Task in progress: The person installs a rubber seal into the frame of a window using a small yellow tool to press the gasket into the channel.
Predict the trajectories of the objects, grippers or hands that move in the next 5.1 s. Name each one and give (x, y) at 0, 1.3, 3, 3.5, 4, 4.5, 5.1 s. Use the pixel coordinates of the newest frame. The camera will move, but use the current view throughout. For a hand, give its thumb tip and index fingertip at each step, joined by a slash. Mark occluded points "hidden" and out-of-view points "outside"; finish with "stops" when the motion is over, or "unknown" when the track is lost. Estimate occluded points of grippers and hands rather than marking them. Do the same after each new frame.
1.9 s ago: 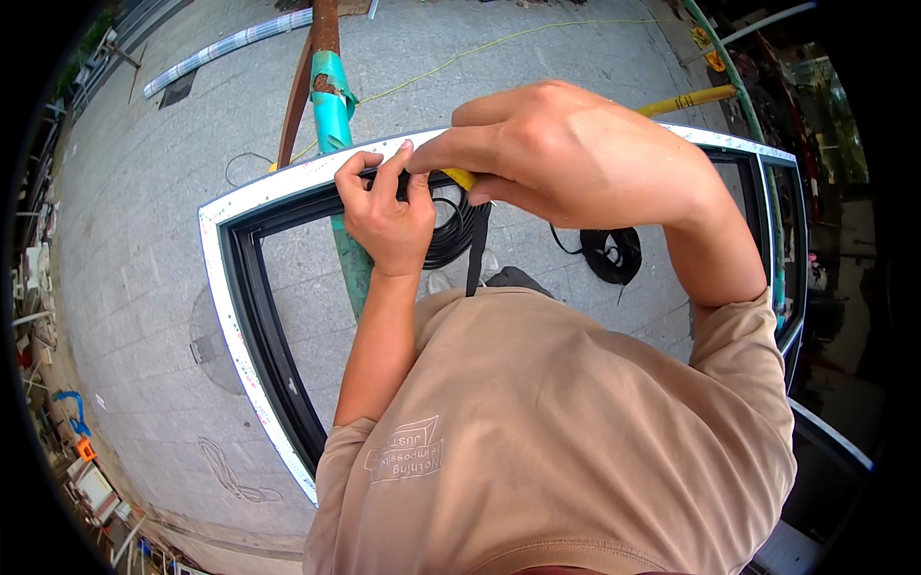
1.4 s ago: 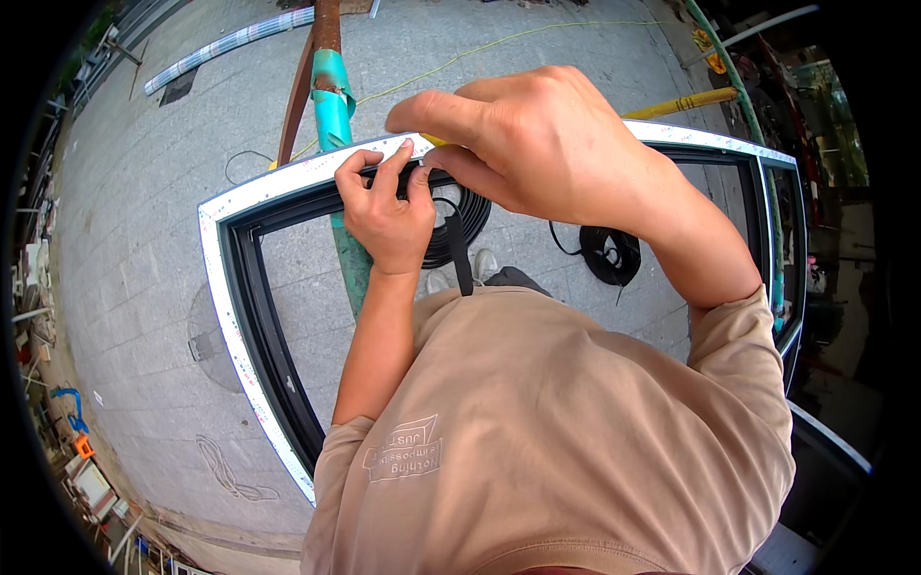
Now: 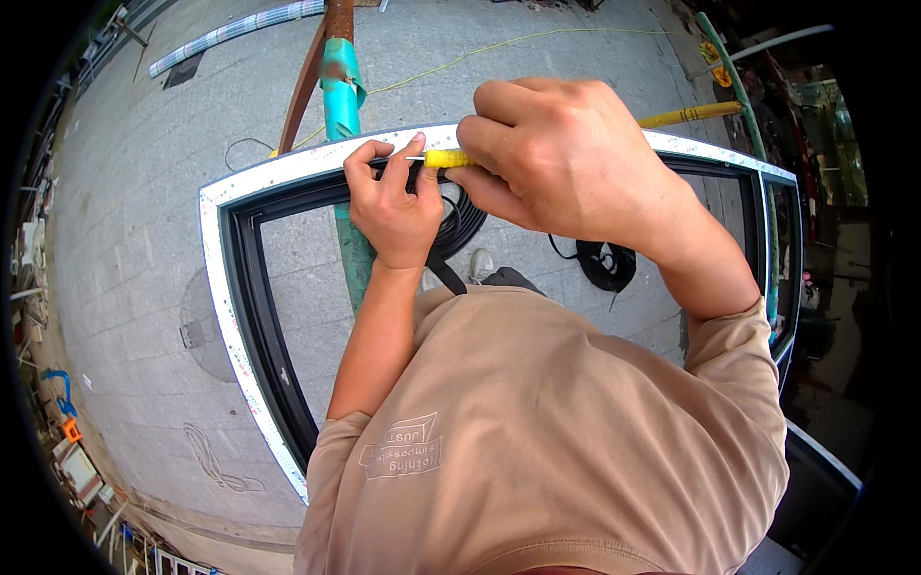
yellow-handled hex key: (446, 158) (491, 176) (475, 151) (483, 173) (455, 149) (458, 154) (442, 157)
right hand: (479, 169)/(487, 145) (510, 169)/(474, 151) (469, 169)/(493, 140) (505, 196)/(458, 155) (457, 165)/(464, 130) (478, 149)/(429, 130) (470, 144)/(467, 113)

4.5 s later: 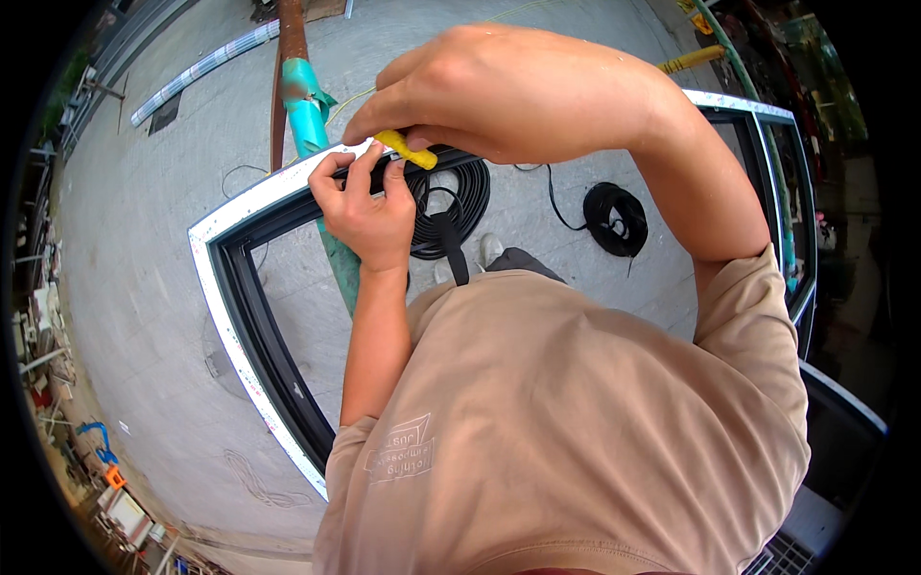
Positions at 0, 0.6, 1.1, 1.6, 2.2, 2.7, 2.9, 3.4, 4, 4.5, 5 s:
yellow-handled hex key: (406, 149) (389, 156) (385, 151) (422, 165) (385, 152) (391, 151) (394, 151) (400, 150) (398, 147) (440, 161) (394, 156)
right hand: (425, 140)/(372, 133) (414, 137)/(405, 107) (425, 159)/(388, 135) (444, 146)/(414, 133) (427, 151)/(440, 127) (418, 166)/(376, 151) (429, 154)/(404, 147) (433, 134)/(455, 110) (407, 170)/(375, 144) (427, 142)/(424, 118) (419, 145)/(445, 103)

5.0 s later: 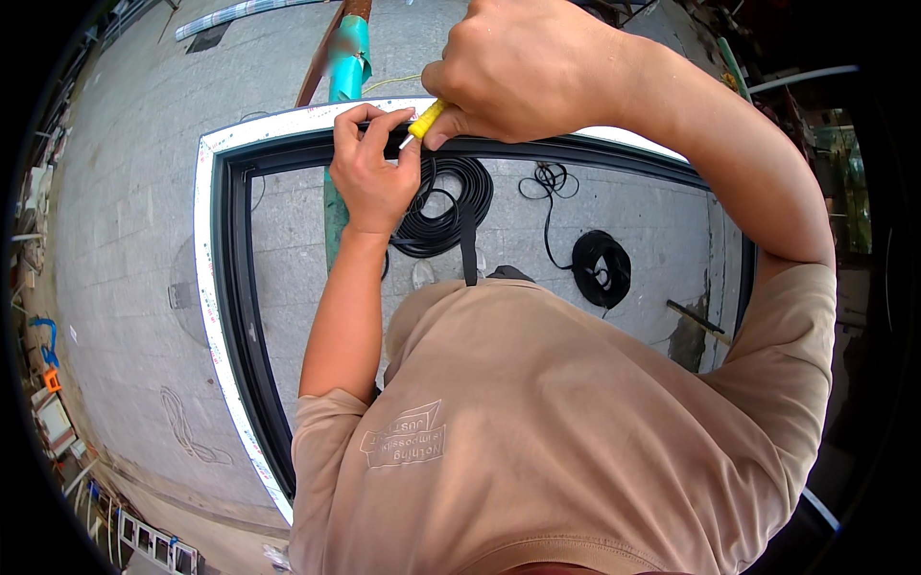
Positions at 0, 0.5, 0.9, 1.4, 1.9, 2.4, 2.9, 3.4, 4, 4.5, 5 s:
yellow-handled hex key: (426, 121) (412, 114) (435, 32) (663, 138) (718, 210) (778, 212) (763, 202) (755, 196) (756, 195) (749, 187) (745, 182)
left hand: (412, 137)/(409, 113) (385, 131)/(388, 107) (380, 129)/(388, 104) (377, 132)/(384, 108) (380, 141)/(378, 118) (631, 156)/(643, 140) (695, 180)/(707, 151) stops
right hand: (453, 117)/(489, 89) (424, 125)/(475, 100) (456, 57)/(504, 36) (641, 141)/(646, 145) (706, 206)/(707, 210) (769, 209)/(774, 206) (757, 203)/(762, 197) (749, 199)/(757, 191) (750, 197)/(757, 190) (744, 192)/(752, 188) (742, 191)/(745, 184)

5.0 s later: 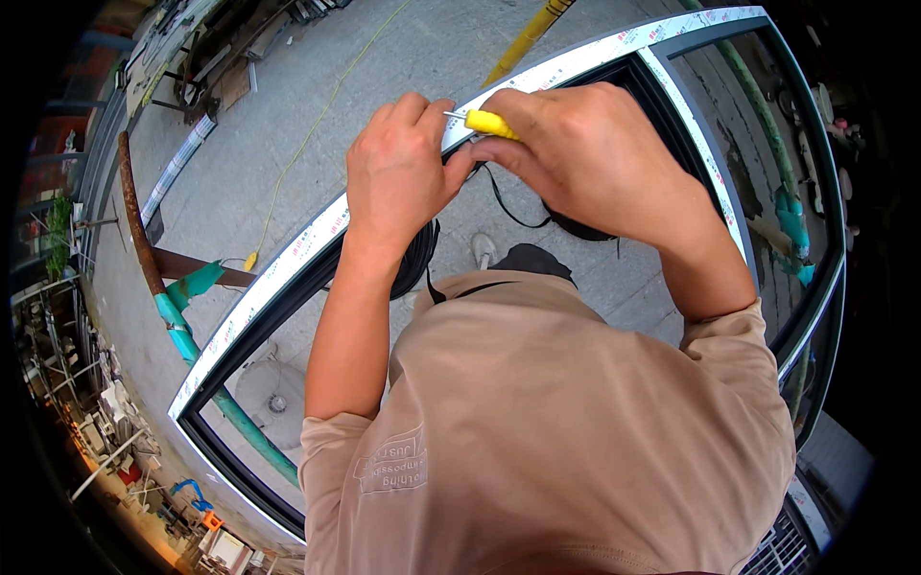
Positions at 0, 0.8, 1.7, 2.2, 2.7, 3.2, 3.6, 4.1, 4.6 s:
yellow-handled hex key: (491, 124) (510, 153) (507, 152) (535, 126) (514, 155) (497, 138) (482, 125) (499, 152) (499, 173)
right hand: (492, 152)/(495, 126) (478, 168)/(494, 130) (530, 150)/(486, 133) (492, 152)/(523, 87) (504, 137)/(493, 123) (482, 151)/(454, 87) (510, 155)/(464, 95) (504, 168)/(493, 133) (517, 192)/(519, 168)

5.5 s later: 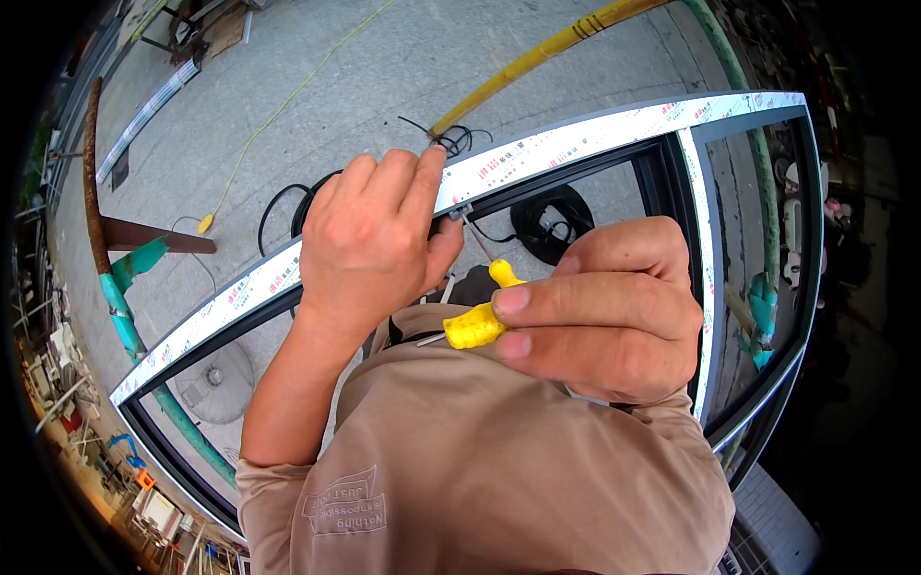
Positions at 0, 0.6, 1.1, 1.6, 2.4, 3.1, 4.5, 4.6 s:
yellow-handled hex key: (479, 322) (508, 233) (516, 269) (517, 242) (501, 213) (539, 257) (687, 149) (658, 129)
left hand: (440, 220)/(439, 155) (445, 212)/(436, 162) (453, 206)/(441, 162) (455, 203)/(439, 165) (456, 201)/(437, 169) (453, 201)/(444, 157) (289, 357)/(241, 263) (285, 363)/(235, 268)
right hand: (494, 337)/(509, 339) (545, 296)/(464, 251) (535, 295)/(567, 264) (521, 274)/(489, 229) (492, 238)/(470, 171) (576, 256)/(496, 215) (612, 161)/(621, 110) (581, 149)/(582, 95)

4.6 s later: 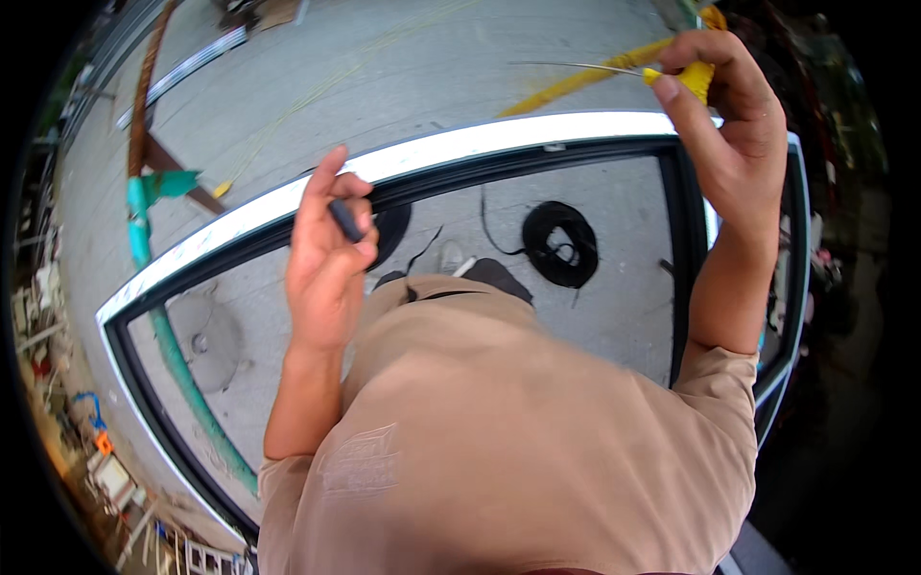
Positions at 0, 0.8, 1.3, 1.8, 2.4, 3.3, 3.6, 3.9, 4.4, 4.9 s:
yellow-handled hex key: (689, 81) (278, 85) (149, 179) (180, 148) (187, 156) (182, 171) stops
small black plastic block: (345, 220) (222, 260) (156, 330) (150, 343) (127, 352) (127, 334) (127, 335) (124, 340) (123, 342) (124, 335)
left hand: (368, 245)/(347, 147) (234, 271)/(212, 235) (163, 333)/(144, 319) (160, 345)/(141, 338) (132, 351)/(120, 348) (126, 328)/(117, 324) (123, 326)/(116, 324) (122, 326)/(118, 334) (122, 333)/(115, 336) (124, 328)/(108, 330)
right hand: (656, 88)/(659, 63) (269, 111)/(245, 63) (149, 200)/(144, 184) (176, 167)/(175, 152) (186, 173)/(183, 160) (181, 187)/(177, 174) (181, 192)/(177, 180) stops

